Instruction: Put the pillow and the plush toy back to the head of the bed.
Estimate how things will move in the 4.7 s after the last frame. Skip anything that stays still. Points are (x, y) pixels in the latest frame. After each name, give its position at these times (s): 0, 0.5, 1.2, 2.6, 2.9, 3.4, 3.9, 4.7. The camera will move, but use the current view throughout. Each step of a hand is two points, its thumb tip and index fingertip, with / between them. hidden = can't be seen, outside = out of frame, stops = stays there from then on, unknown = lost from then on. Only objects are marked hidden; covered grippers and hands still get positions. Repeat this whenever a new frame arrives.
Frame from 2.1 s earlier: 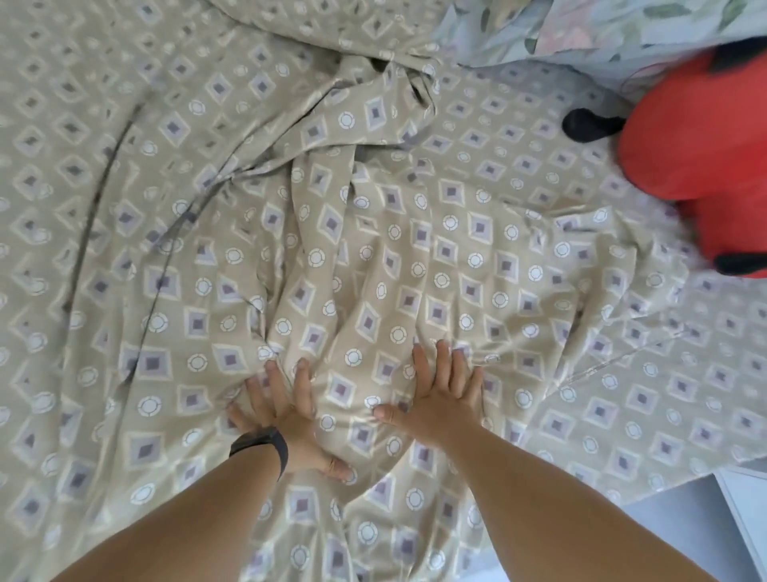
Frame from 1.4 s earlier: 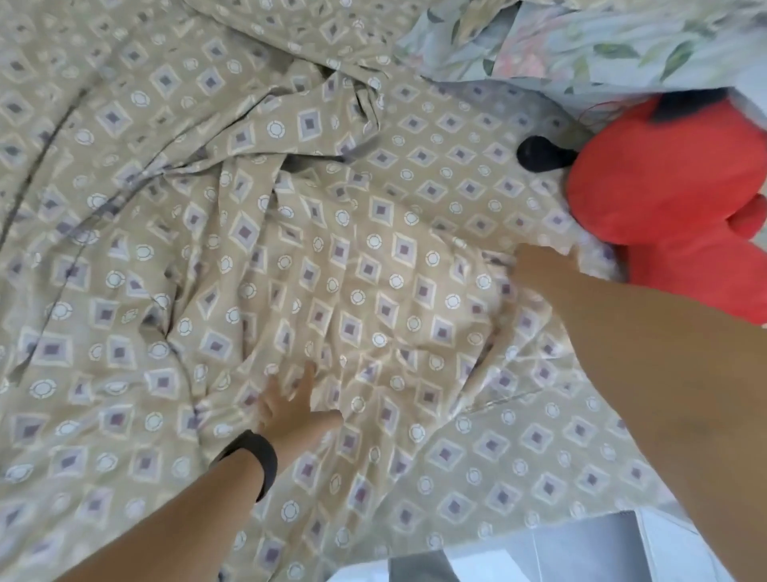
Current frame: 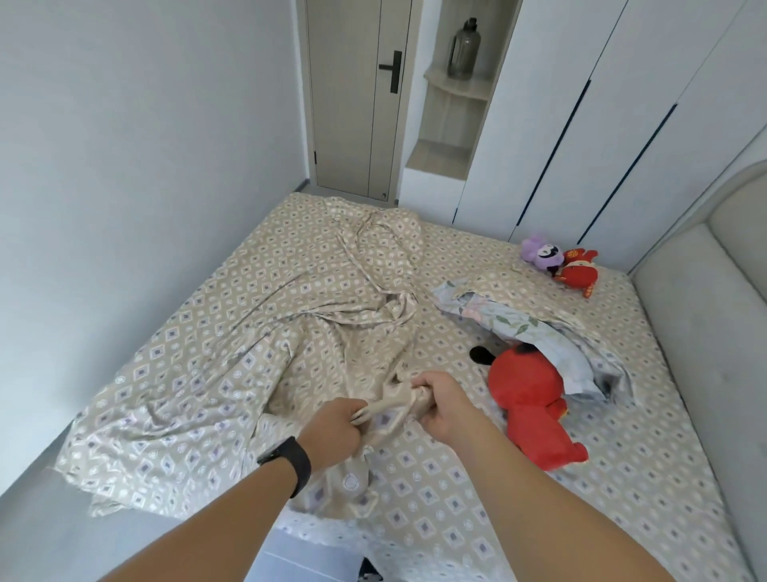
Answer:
beige diamond-patterned blanket: (318, 336) (355, 339) (378, 342) (303, 357) (274, 373) (251, 354) (240, 372) (276, 336)
left hand: (346, 434)/(356, 435) (456, 422)/(456, 438) (515, 436)/(500, 432) (85, 480)/(77, 504) (35, 448)/(45, 460) outside outside (63, 375)/(58, 378)
right hand: (410, 390)/(410, 386) (486, 382)/(481, 382) (553, 310)/(547, 299) (261, 279)/(256, 273) (206, 278)/(202, 268) (136, 261)/(131, 255) (87, 271)/(86, 270) (138, 315)/(148, 309)

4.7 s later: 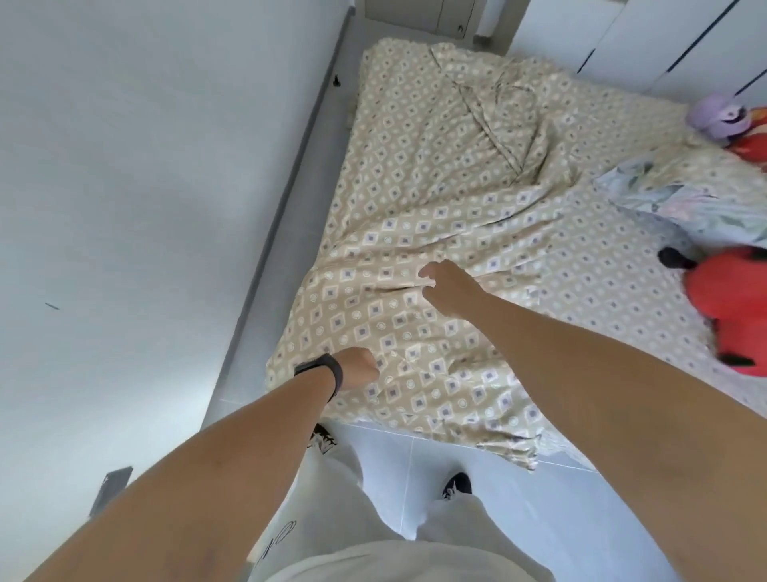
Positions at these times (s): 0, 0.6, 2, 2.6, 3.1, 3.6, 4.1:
beige diamond-patterned blanket: (443, 246) (443, 246) (438, 327) (434, 305) (445, 309) (435, 294) (477, 154)
left hand: (374, 371)/(370, 375) (576, 469)/(567, 464) (534, 482)/(530, 486) (536, 417)/(534, 418) (542, 440)/(547, 436) (515, 409)/(521, 403) (582, 405)/(584, 408)
right hand: (430, 286)/(422, 273) (624, 440)/(609, 434) (535, 475)/(535, 474) (526, 442)/(531, 446) (530, 439)/(531, 440) (551, 441)/(549, 436) (603, 406)/(593, 400)

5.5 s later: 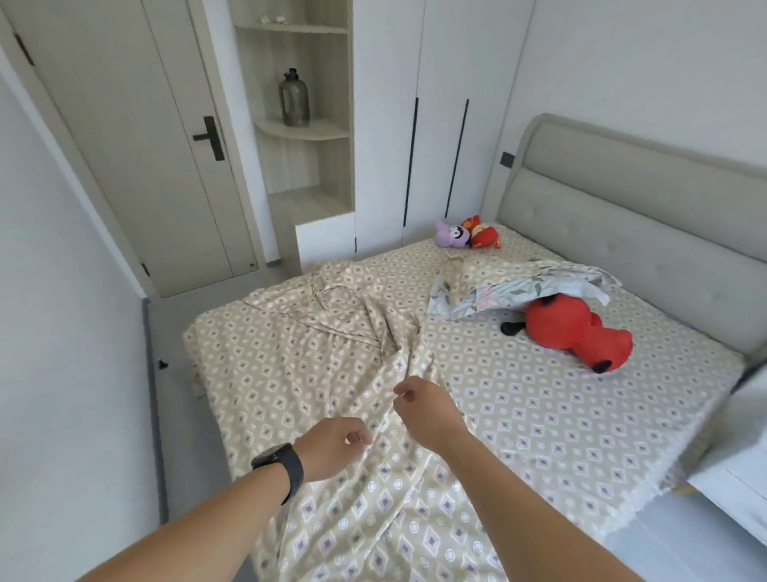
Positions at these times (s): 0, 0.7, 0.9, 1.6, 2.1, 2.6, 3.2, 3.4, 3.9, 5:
beige diamond-patterned blanket: (360, 384) (360, 384) (360, 384) (360, 384) (360, 384) (360, 384) (360, 384) (360, 384) (360, 384) (219, 181)
left hand: (360, 440)/(369, 447) (332, 411)/(342, 424) (314, 395)/(322, 407) (242, 281)/(243, 287) (221, 261)/(223, 267) (230, 232)/(230, 235) (259, 249)/(257, 250) (269, 270)/(271, 271) (271, 286)/(267, 286) (195, 184)/(201, 183)
right hand: (404, 398)/(395, 389) (371, 393)/(370, 386) (357, 371)/(355, 366) (269, 270)/(271, 271) (249, 242)/(251, 245) (245, 235)/(249, 240) (264, 262)/(262, 263) (272, 274)/(272, 277) (251, 291)/(256, 294) (192, 209)/(186, 211)

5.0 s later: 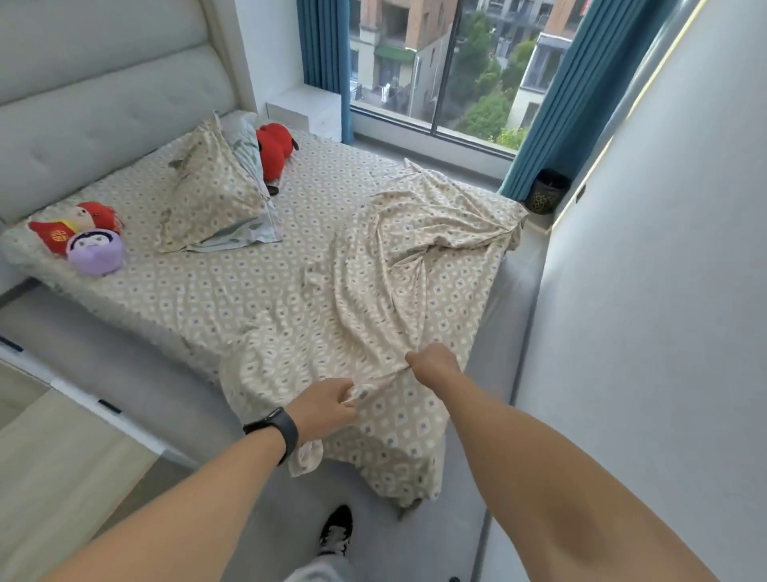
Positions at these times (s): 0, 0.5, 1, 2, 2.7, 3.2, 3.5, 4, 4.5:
beige diamond-patterned blanket: (372, 282) (394, 323) (389, 304) (389, 304) (389, 304) (372, 305) (373, 301) (410, 290) (404, 297)
left hand: (356, 409)/(345, 404) (384, 503)/(362, 501) (361, 531)/(358, 542) (441, 345)/(446, 353) (451, 294)/(452, 295) (444, 324)/(434, 318) (439, 313)/(440, 316) (495, 329)/(493, 328) (489, 317)/(490, 310)
right hand: (413, 357)/(419, 370) (465, 447)/(471, 459) (448, 493)/(450, 500) (472, 308)/(475, 318) (474, 265)/(474, 266) (453, 258)/(452, 263) (456, 252)/(455, 254) (493, 255)/(493, 255) (504, 272)/(509, 279)

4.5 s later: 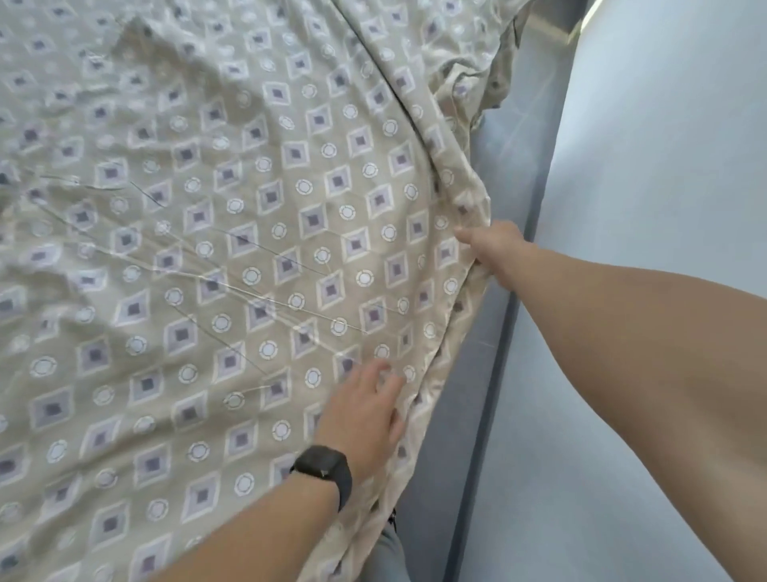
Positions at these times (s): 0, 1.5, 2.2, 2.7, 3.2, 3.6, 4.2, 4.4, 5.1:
beige diamond-patterned blanket: (264, 264) (289, 170) (230, 356) (230, 356) (230, 356) (230, 356) (230, 356) (230, 356) (201, 356)
left hand: (397, 411)/(404, 382) (439, 206)/(359, 155) (439, 208)/(358, 155) (436, 218)/(363, 150) (289, 425)/(269, 319) outside outside outside outside
right hand: (452, 228)/(469, 239) (478, 18)/(486, 37) (487, 18)/outside (390, 129)/(397, 99) (261, 312)/(293, 267) outside/(73, 560) outside outside outside

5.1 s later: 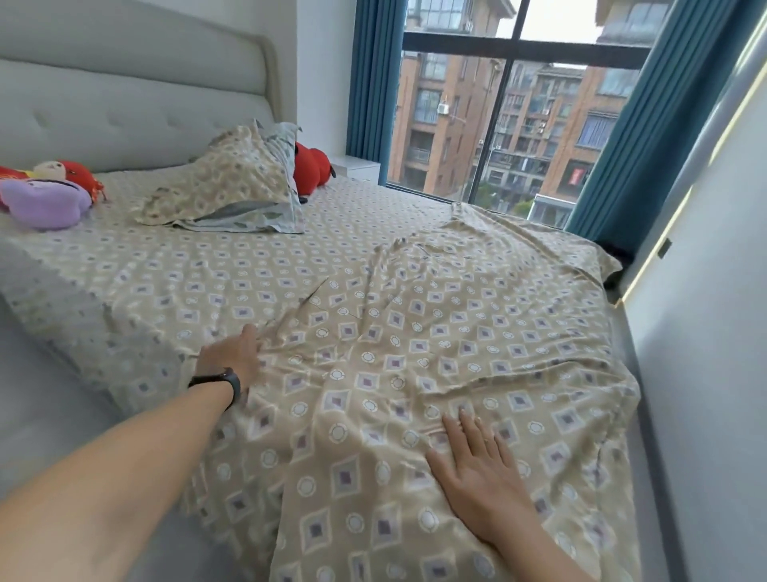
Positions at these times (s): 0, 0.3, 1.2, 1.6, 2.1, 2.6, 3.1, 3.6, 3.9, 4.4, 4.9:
beige diamond-patterned blanket: (455, 342) (435, 342) (428, 361) (416, 361) (427, 367) (429, 370) (434, 360) (410, 366) (424, 361) (415, 361) (412, 350)
left hand: (249, 340)/(243, 348) (164, 320)/(160, 318) (152, 430)/(159, 447) (117, 431)/(119, 443) (102, 529)/(92, 547) (205, 425)/(173, 412) (240, 403)/(244, 415) (238, 414)/(230, 423) (345, 482)/(354, 451) (383, 537)/(404, 479) (379, 534)/(406, 481)
right hand: (430, 448)/(448, 409) (416, 496)/(433, 433) (360, 474)/(364, 483) (453, 519)/(456, 539) (358, 524)/(359, 507) (372, 482)/(376, 490) (364, 506)/(371, 525) (595, 574)/outside outside outside outside

